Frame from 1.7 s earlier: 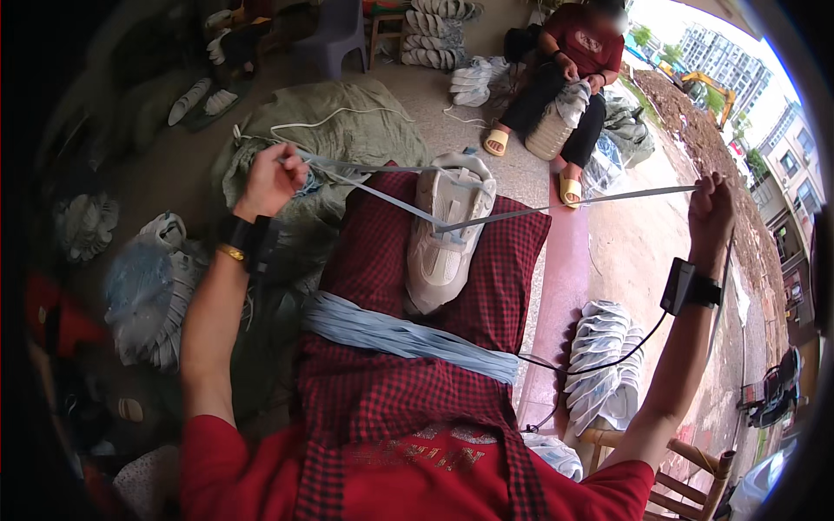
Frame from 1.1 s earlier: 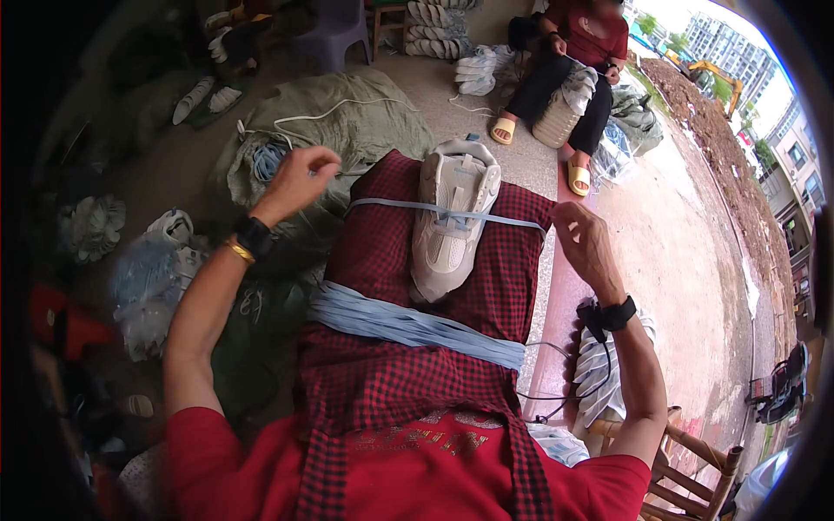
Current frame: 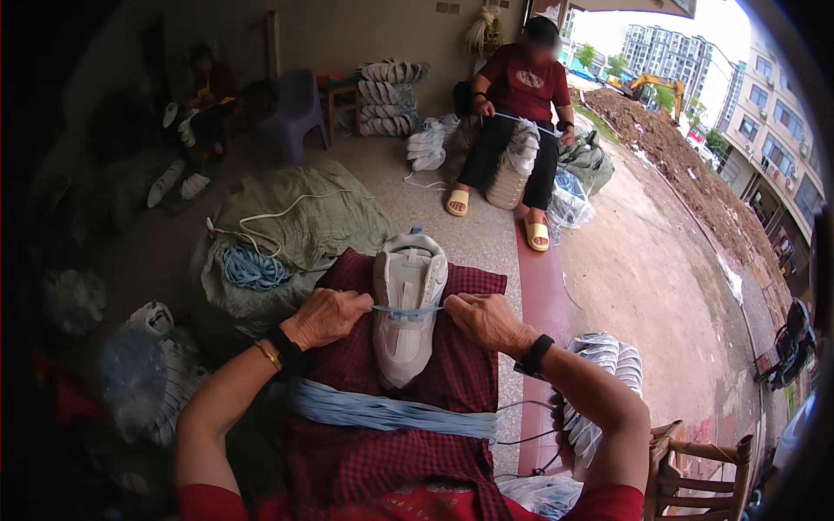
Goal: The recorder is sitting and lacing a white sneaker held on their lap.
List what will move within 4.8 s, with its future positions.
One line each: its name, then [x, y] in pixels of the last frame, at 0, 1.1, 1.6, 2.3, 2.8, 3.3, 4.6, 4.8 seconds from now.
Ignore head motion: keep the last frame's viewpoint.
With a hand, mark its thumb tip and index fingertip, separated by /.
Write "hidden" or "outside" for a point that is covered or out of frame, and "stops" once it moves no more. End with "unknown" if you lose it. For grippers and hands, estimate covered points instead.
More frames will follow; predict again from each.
light blue shoelace: [407, 311] [429, 326] [403, 301] [411, 321] [410, 313] [409, 312] [419, 302] [401, 298]
left hand: [363, 309]/[361, 307] [61, 273]/[60, 251] unknown
right hand: [452, 314]/[458, 309] [727, 337]/[728, 336] [780, 336]/[782, 326] [559, 280]/[559, 280] [444, 309]/[446, 306] [432, 302]/[434, 297] [427, 270]/[426, 265] [407, 282]/[413, 266]

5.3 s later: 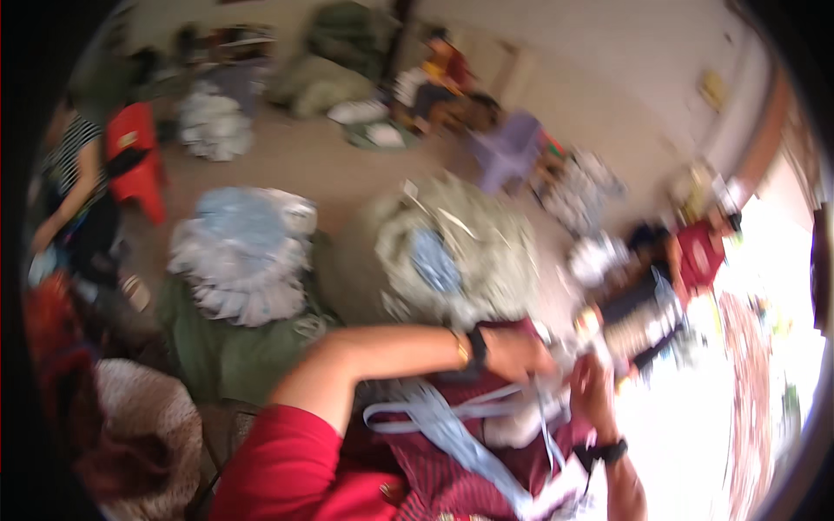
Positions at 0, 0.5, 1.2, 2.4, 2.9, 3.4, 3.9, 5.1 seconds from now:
light blue shoelace: [528, 391] [541, 398] [541, 390] [541, 381] [550, 385] [547, 395] [543, 389] [545, 388]
white sneaker: [534, 406] [540, 399] [541, 393] stops
left hand: [528, 375]/[536, 370] [564, 367]/[565, 367] [557, 374]/[563, 373] [311, 129]/[307, 128] [520, 365]/[520, 354] [541, 390]/[537, 383] [521, 397]/[532, 379] [524, 353]/[513, 346]
right hand: [575, 371]/[581, 367] [606, 411]/[599, 392] [606, 405]/[599, 384] [639, 398]/[636, 388] [621, 401]/[619, 396] [572, 387]/[572, 399] [666, 431]/[663, 450] [565, 404]/[573, 403]

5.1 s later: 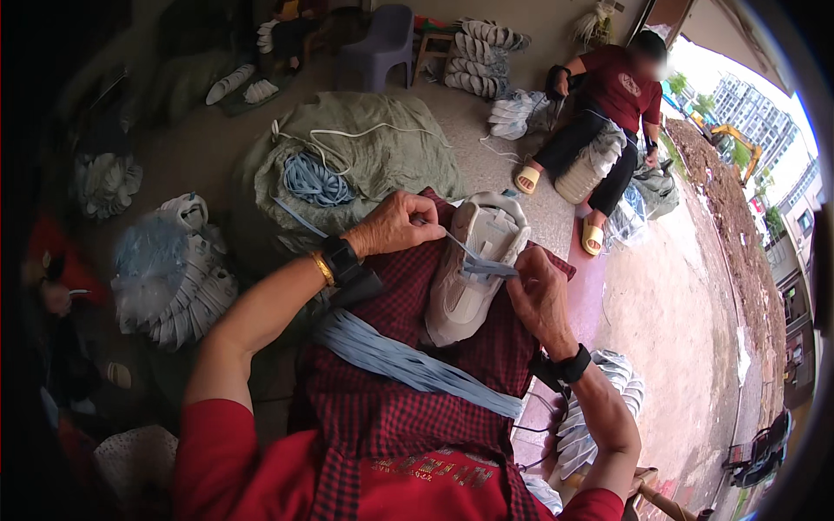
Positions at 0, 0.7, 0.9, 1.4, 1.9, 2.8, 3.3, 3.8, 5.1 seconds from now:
light blue shoelace: [482, 266] [474, 263] [472, 265] [480, 264] [476, 264] [480, 262] [523, 349] [517, 395] [479, 271]
left hand: [441, 234]/[426, 232] [439, 249]/[462, 229] [456, 256]/[464, 244] [447, 233]/[441, 235] [441, 237]/[446, 224] [249, 144]/[257, 137] [78, 121]/[83, 105] unknown
right hand: [514, 276]/[522, 272] [500, 273]/[499, 258] [497, 274]/[495, 264] [513, 270]/[512, 272] [552, 261]/[549, 254] [661, 289]/[663, 286] [791, 342]/[797, 329] [755, 343]/[758, 331] [507, 267]/[506, 267]

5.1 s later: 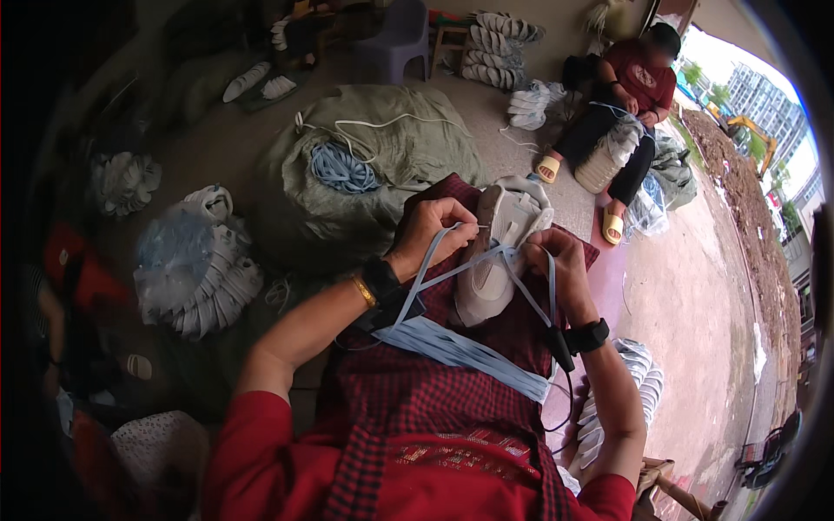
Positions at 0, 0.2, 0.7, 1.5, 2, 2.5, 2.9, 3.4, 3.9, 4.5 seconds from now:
left hand: [473, 227]/[470, 225] [473, 226]/[469, 224] [478, 230]/[486, 214] [475, 230]/[481, 217] [494, 205]/[520, 197] [544, 215]/[543, 223] [506, 223]/[516, 225] [491, 166]/[489, 174] [500, 202]/[497, 204] [508, 209]/[506, 209]
right hand: [528, 246]/[527, 247] [526, 243]/[527, 245] [528, 250]/[535, 246] [488, 221]/[499, 220] [601, 229]/[613, 231] [562, 241]/[565, 218] [520, 256]/[526, 236] [526, 237]/[531, 232] [519, 219]/[516, 212] [538, 275]/[536, 275]

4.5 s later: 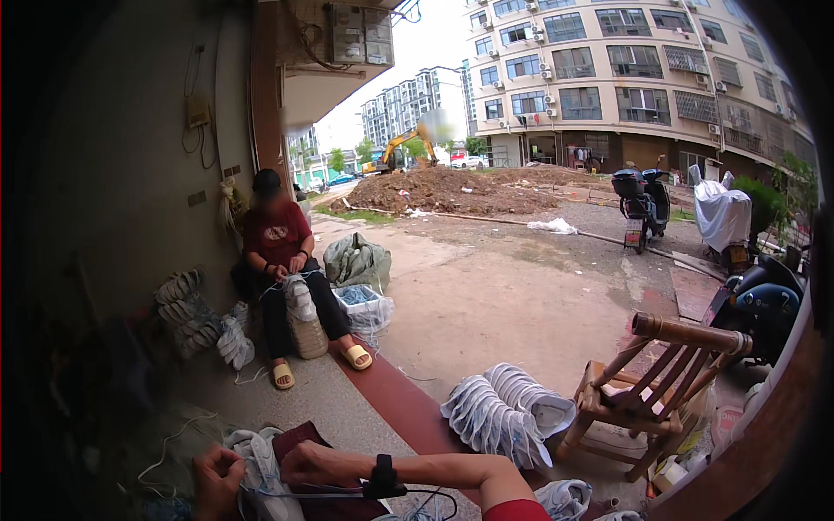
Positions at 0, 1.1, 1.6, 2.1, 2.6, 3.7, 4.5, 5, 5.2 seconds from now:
light blue shoelace: [267, 492] [307, 498] [273, 492] [264, 477] [263, 483] [260, 478] [264, 476] [259, 478] [258, 481]
left hand: [238, 463]/[238, 464] [261, 462]/[259, 460] [242, 436]/[244, 438] unknown
right hand: [290, 480]/[294, 479] [286, 485]/[294, 485] [251, 469]/[259, 473] [411, 323]/[406, 333] [276, 458]/[288, 456] [301, 493]/[294, 488] [289, 465]/[278, 458] [279, 459]/[262, 450] [272, 472]/[261, 467]

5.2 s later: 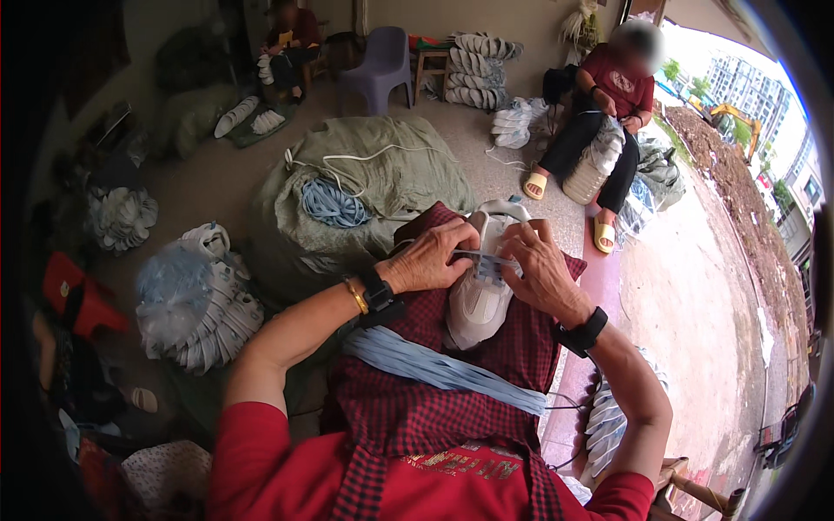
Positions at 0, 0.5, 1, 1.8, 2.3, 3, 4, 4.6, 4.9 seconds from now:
light blue shoelace: [486, 262] [494, 265] [491, 264] [486, 264] [486, 263] [545, 288] [489, 268] stops
left hand: [466, 263]/[471, 245] [476, 244]/[463, 248] [478, 247]/[469, 247] [443, 246]/[438, 244] [261, 165]/[265, 161] [97, 171]/[101, 152] [461, 235]/[463, 234] [468, 249]/[469, 247] [470, 249]/[468, 247]
right hand: [511, 269]/[507, 255] [522, 257]/[525, 253] [528, 259]/[534, 262] [567, 283]/[573, 280] [648, 317]/[649, 315] [751, 368]/[751, 365] [528, 264]/[531, 264] [521, 262]/[525, 263] [518, 261]/[524, 262]

